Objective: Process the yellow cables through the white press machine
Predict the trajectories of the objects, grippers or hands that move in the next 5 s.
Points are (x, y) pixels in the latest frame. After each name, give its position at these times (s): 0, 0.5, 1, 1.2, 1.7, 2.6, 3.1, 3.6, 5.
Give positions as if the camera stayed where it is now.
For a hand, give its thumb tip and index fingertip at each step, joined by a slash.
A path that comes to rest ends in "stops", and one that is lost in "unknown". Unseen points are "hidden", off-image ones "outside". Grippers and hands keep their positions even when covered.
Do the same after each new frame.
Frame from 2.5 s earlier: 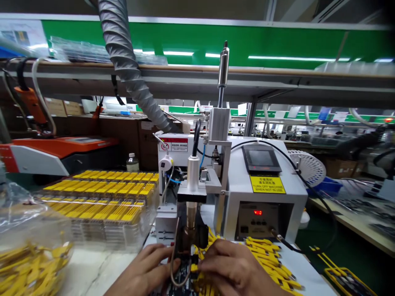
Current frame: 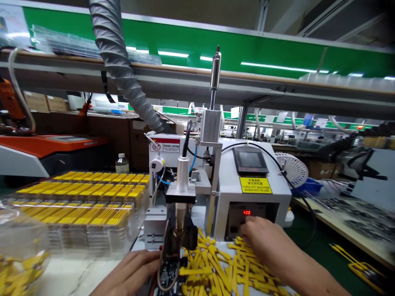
short flat yellow cable: hidden hidden (205, 269) (187, 269) stops
right hand: (247, 233)/(246, 243) (256, 245)/(243, 243) (211, 267)/(206, 270) (197, 271)/(189, 270) (194, 278)/(188, 276) (192, 285)/(182, 278) (194, 277)/(186, 272) (192, 283)/(186, 273) (193, 284)/(191, 277)

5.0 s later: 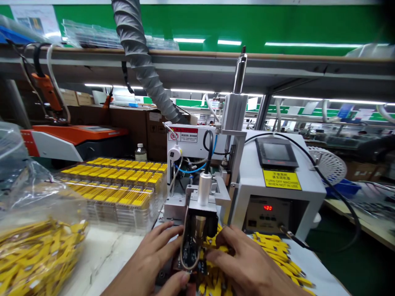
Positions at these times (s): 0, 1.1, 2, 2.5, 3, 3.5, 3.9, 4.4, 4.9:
black circuit boards with yellow cables: (193, 267) (195, 266) outside outside outside outside outside outside outside
right hand: (213, 267)/(210, 260) (218, 257)/(206, 256) unknown

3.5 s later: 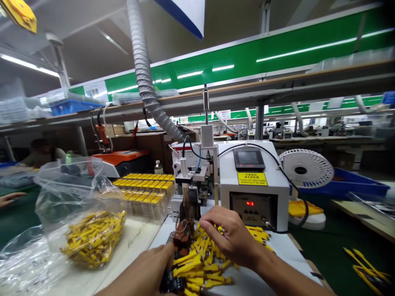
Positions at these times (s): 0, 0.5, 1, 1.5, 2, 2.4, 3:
black circuit boards with yellow cables: (184, 275) (177, 274) (177, 275) (176, 275) (170, 272) (173, 289) (164, 295)
left hand: outside/(179, 269) outside/(170, 264) outside/(175, 263) outside/(174, 274) outside/(154, 278) outside/(169, 256) outside/(156, 274)

